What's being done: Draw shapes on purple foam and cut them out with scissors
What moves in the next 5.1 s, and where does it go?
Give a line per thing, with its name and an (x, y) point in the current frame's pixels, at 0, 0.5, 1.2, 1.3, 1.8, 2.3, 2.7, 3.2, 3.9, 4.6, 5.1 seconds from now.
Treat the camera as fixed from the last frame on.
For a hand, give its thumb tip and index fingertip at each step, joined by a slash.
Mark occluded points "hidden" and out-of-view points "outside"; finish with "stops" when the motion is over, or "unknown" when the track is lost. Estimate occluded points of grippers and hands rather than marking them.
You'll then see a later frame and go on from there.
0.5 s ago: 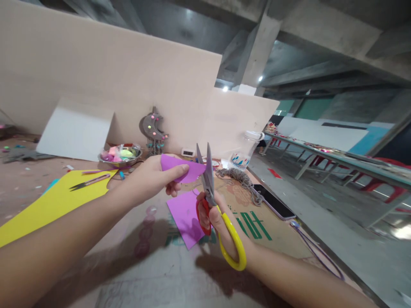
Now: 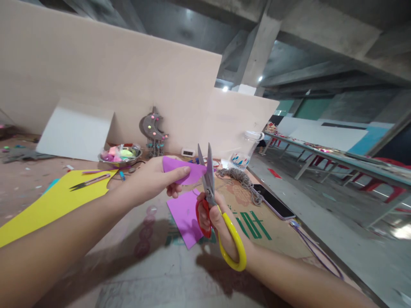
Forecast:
scissors with red and yellow handles: (210, 196) (209, 196) (206, 198) (205, 198) (206, 199) (206, 203) (206, 203) (203, 203) stops
curved purple foam piece: (186, 169) (183, 165) (181, 159) (181, 158) (185, 154) (186, 160) (186, 160) (188, 158) (191, 157) (193, 159) (195, 159)
left hand: (193, 169)/(183, 182) (188, 169)/(177, 181) (185, 160)/(172, 173) (184, 159)/(173, 172) (188, 163)/(176, 178) (192, 170)/(194, 176) (193, 173)/(192, 176) (189, 165)/(185, 175) (187, 164)/(180, 177) (185, 163)/(176, 177) (184, 162)/(169, 176)
right hand: (214, 204)/(201, 203) (212, 203)/(200, 204) (206, 210)/(197, 207) (207, 211)/(197, 208) (207, 211)/(196, 208) (210, 215)/(198, 219) (214, 214)/(197, 210) (207, 216)/(194, 211) (204, 216)/(192, 211) (202, 217)/(190, 213) (201, 216)/(191, 213)

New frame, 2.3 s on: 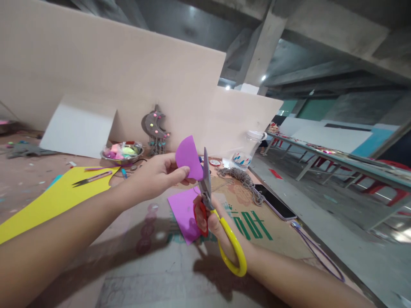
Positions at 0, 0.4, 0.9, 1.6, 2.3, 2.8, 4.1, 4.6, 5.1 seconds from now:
curved purple foam piece: (189, 158) (189, 158) (191, 157) (194, 155) (196, 157) (198, 157) (185, 167) (184, 164) (184, 159)
left hand: (195, 168)/(196, 174) (196, 171)/(195, 174) (192, 163)/(188, 173) (189, 163)/(182, 175) (188, 161)/(178, 175) (186, 161)/(172, 174) (192, 179)/(186, 189) (190, 176)/(181, 190) (187, 172)/(175, 183)
right hand: (212, 213)/(200, 217) (216, 212)/(199, 209) (209, 214)/(196, 209) (206, 214)/(194, 209) (204, 215)/(192, 211) (203, 214)/(193, 211) (211, 210)/(198, 207) (210, 210)/(198, 208) (208, 211)/(196, 209)

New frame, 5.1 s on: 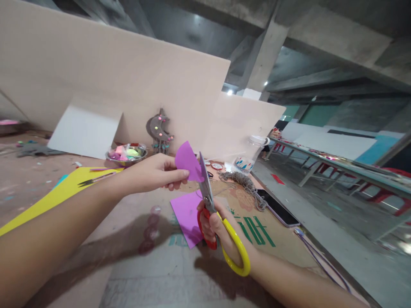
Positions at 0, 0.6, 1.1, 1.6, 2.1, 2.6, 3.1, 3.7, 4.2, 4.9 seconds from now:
curved purple foam piece: (189, 163) (190, 161) (194, 166) (195, 166) (197, 165) (204, 163) (207, 161) (207, 163) (213, 167) (215, 172)
left hand: (191, 175)/(180, 186) (191, 170)/(177, 183) (193, 178)/(179, 189) (193, 174)/(178, 185) (193, 172)/(177, 183) (198, 170)/(185, 182) (200, 181)/(194, 190) (200, 185)/(193, 192) (197, 179)/(187, 186) (196, 176)/(186, 183)
right hand: (212, 214)/(199, 212) (209, 216)/(198, 212) (217, 218)/(205, 232) unknown

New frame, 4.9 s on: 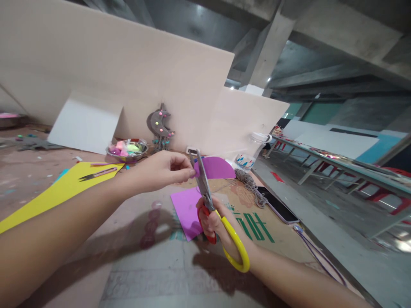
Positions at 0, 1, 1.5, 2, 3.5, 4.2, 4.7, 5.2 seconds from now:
scissors with red and yellow handles: (207, 202) (207, 202) (207, 202) (206, 202) (208, 192) (210, 192) (236, 182) (236, 187)
curved purple foam piece: (216, 169) (214, 172) (212, 177) (211, 176) (197, 191) (197, 191) (197, 191) hidden
small purple foam cutout: hidden (194, 170) (192, 171) (192, 171) (158, 179) stops
left hand: (198, 172)/(188, 179) (195, 173)/(185, 179) (194, 171)/(180, 180) (194, 171)/(181, 179) (160, 181)/(149, 183) (175, 177)/(174, 177) unknown
right hand: (211, 213)/(198, 208) (209, 211)/(198, 210) (207, 210)/(198, 207) (207, 210)/(199, 208) (211, 192)/(201, 200) (213, 191)/(203, 200) (237, 194)/(221, 187) (239, 195)/(223, 191)

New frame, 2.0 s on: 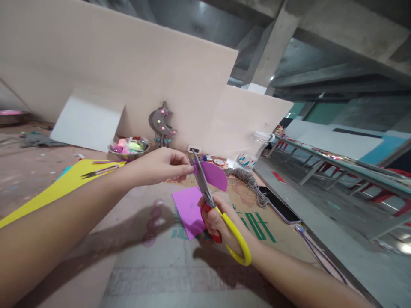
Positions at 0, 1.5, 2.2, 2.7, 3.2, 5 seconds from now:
scissors with red and yellow handles: (209, 201) (210, 192) (213, 192) (239, 182) (240, 186) (218, 183)
curved purple foam piece: (214, 175) (199, 190) (199, 190) (199, 190) hidden (204, 179)
small purple foam cutout: (195, 169) (160, 178) stops
left hand: (197, 170)/(184, 178) (161, 180)/(151, 182) (177, 176)/(175, 175) unknown
right hand: (209, 209)/(201, 207) (213, 192)/(203, 199) (216, 190)/(205, 199) (241, 194)/(224, 186) (243, 194)/(226, 191) (206, 195)/(210, 184)

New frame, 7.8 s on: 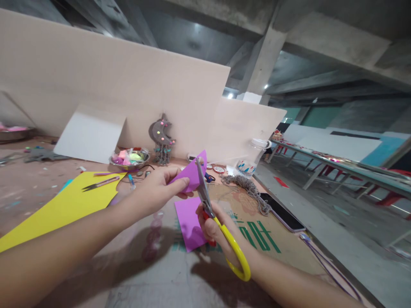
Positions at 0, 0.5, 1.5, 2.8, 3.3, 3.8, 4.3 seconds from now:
curved purple foam piece: (192, 175) (192, 174) (191, 175) (190, 176) (189, 176) (188, 175) (191, 183)
left hand: (194, 179)/(196, 185) (195, 182)/(193, 192) (197, 184)/(196, 193) (192, 183)/(191, 195) (190, 182)/(188, 194) (190, 180)/(185, 191) (185, 190)/(183, 198)
right hand: (206, 220)/(198, 215) (207, 221)/(199, 215) (208, 218)/(198, 215) (207, 219)/(200, 216) (206, 219)/(199, 216) (205, 221)/(198, 216) (214, 224)/(196, 216)

